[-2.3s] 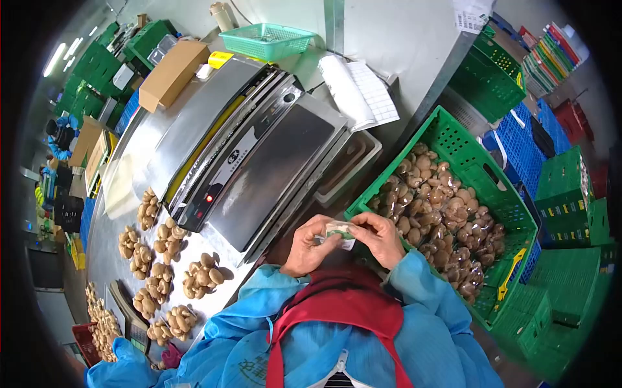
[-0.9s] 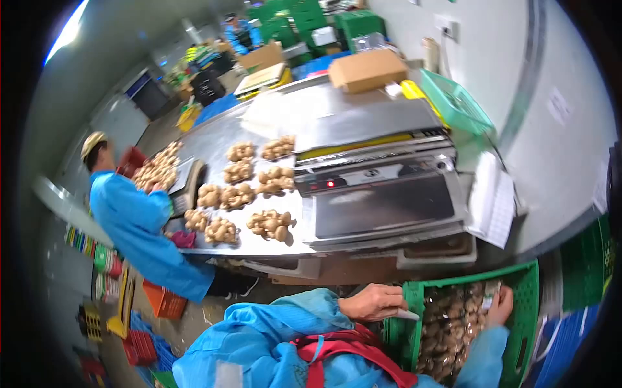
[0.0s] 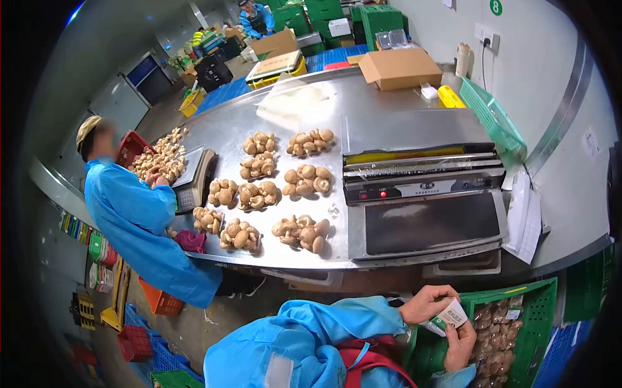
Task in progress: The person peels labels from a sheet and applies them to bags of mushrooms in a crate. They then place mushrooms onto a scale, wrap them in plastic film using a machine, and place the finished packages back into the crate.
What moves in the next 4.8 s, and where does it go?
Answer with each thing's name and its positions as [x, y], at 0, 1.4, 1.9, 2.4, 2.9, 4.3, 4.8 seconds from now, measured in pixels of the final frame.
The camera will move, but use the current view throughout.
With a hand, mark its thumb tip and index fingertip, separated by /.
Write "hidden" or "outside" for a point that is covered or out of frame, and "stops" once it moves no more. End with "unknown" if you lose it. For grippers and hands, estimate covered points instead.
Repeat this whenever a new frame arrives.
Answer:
long strip of label backing paper: [434, 325] [446, 339] [460, 353] [452, 352] [458, 364] [450, 380] outside
green and white product label: [450, 316] [480, 313] stops
green and white product label: hidden hidden [456, 358] [501, 359] [474, 348] stops
green and white product label: hidden hidden hidden [435, 350] hidden [466, 382] [466, 382]
left hand: [453, 302]/[457, 303] [434, 342]/[444, 338] [468, 352]/[464, 348] [441, 356]/[432, 356] [452, 370]/[457, 365] [450, 383]/[442, 382] outside
right hand: [448, 326]/[452, 316] [482, 318]/[493, 302] [470, 363]/[471, 353] [516, 362]/[516, 358] [478, 355]/[497, 337] outside outside

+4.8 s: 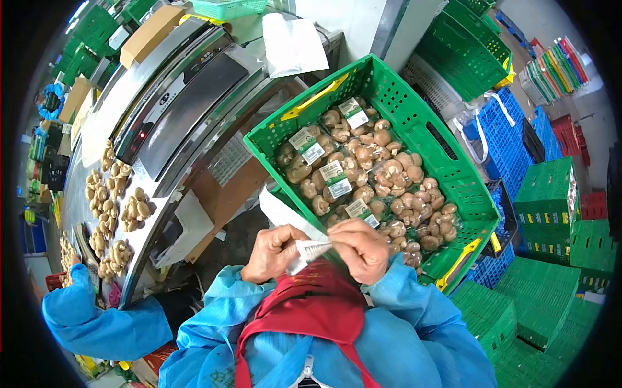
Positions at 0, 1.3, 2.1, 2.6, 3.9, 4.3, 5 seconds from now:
long strip of label backing paper: [299, 242] [274, 215] [283, 224] [290, 227] [287, 243] [295, 256] [317, 277]
green and white product label: [317, 248] [380, 143] stops
green and white product label: hidden hidden hidden hidden hidden [319, 261] [389, 246]
left hand: [303, 245]/[306, 244] [273, 210]/[268, 213] [274, 225]/[269, 220] [282, 231]/[283, 222] [283, 240]/[272, 242] [293, 260]/[286, 259] [316, 278]/[313, 272]
right hand: [333, 243]/[333, 238] [300, 211]/[286, 184] [407, 165]/[405, 157] [323, 231]/[310, 200] [304, 253]/[296, 237] [342, 264]/[340, 261] [394, 235]/[397, 217]

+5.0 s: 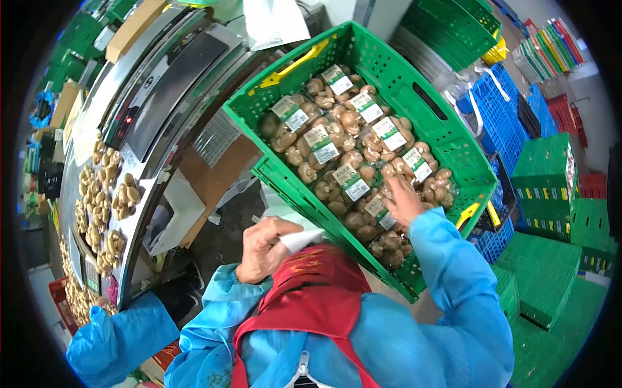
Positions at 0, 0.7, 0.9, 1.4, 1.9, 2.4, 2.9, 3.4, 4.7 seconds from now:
long strip of label backing paper: [299, 239] [306, 246] [316, 235] [307, 236] [316, 247] [307, 231] [263, 215] [200, 171] [177, 109]
green and white product label: hidden [323, 248] [343, 239] [402, 227] [407, 237] [407, 237] [407, 237] hidden hidden
green and white product label: hidden hidden hidden hidden [327, 239] [441, 191] [433, 191] [439, 187] [439, 187]
left hand: [298, 240]/[294, 234] [313, 240]/[309, 233] [311, 240]/[296, 239] [291, 235]/[293, 230] [309, 239]/[294, 242] [284, 229]/[267, 238] [253, 220]/[251, 210] [200, 164]/[200, 176] [169, 166]/[169, 162]
right hand: [385, 199]/[387, 179] [330, 254]/[327, 244] [371, 241]/[369, 238] [409, 237]/[397, 222] [327, 251]/[324, 235] [447, 183]/[441, 175] [426, 169]/[423, 149] [225, 167]/[223, 159] [260, 21]/[276, 20]

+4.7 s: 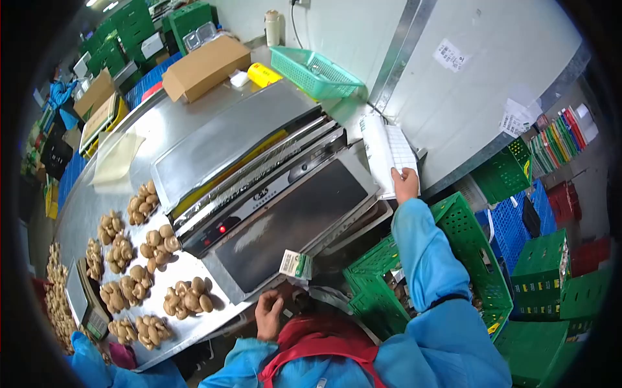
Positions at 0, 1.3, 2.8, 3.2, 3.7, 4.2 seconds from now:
large sheet of small green stickers: [391, 157] [397, 235] [383, 309] [391, 315] [404, 316] [419, 314]
left hand: [281, 301]/[277, 294] [383, 232]/[382, 225] [402, 291]/[397, 285] [407, 298]/[403, 293] [420, 300]/[415, 296] [434, 301]/[430, 296]
right hand: [393, 170]/[402, 170] [456, 236]/[469, 207] [440, 233]/[439, 232] [431, 229]/[431, 228] [454, 253]/[454, 249] [457, 259]/[457, 255]

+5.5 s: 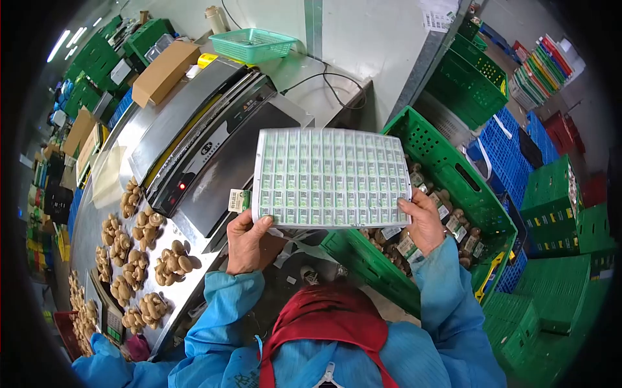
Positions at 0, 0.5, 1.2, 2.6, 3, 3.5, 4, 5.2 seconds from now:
large sheet of small green stickers: [332, 178] [333, 193] [328, 257] [361, 272] [370, 274] [384, 278] [391, 283] [373, 276]
left hand: [270, 220]/[272, 209] [264, 228]/[245, 199] [270, 234]/[269, 233] [302, 238]/[300, 252] [309, 240]/[310, 251] [329, 238]/[329, 249] [339, 243]/[338, 255] [336, 253]/[334, 250]
right hand: [401, 201]/[398, 192] [412, 204]/[410, 187] [404, 234]/[404, 227] [441, 190]/[439, 190] [438, 200]/[440, 200] [462, 220]/[463, 216] [475, 236]/[475, 231] [368, 260]/[363, 250]

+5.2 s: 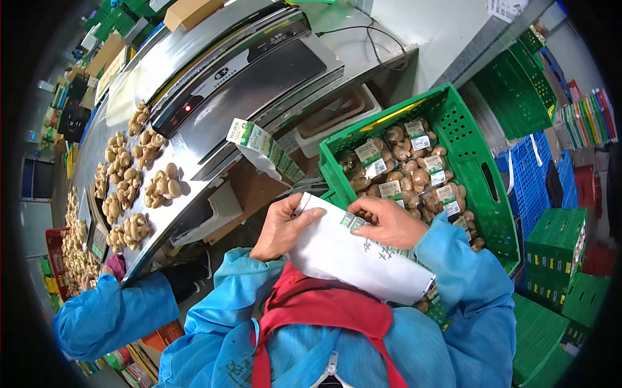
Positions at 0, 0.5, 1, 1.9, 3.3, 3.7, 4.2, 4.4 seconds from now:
large sheet of small green stickers: [357, 252] [338, 245] [341, 243] [369, 252] [331, 259] [342, 268] [349, 283] [348, 283]
left hand: [323, 212]/[322, 209] [307, 204]/[307, 203] [295, 206]/[295, 204] [328, 210]/[327, 207] [313, 220]/[315, 215] [317, 230]/[318, 223] [320, 250]/[320, 241] [321, 252]/[317, 243]
right hand: [356, 231]/[355, 219] [358, 231]/[352, 224] [379, 156]/[388, 153] [401, 194]/[405, 183] [358, 262]/[358, 249] [368, 276]/[368, 269] [410, 236]/[422, 231] [398, 271]/[401, 243]

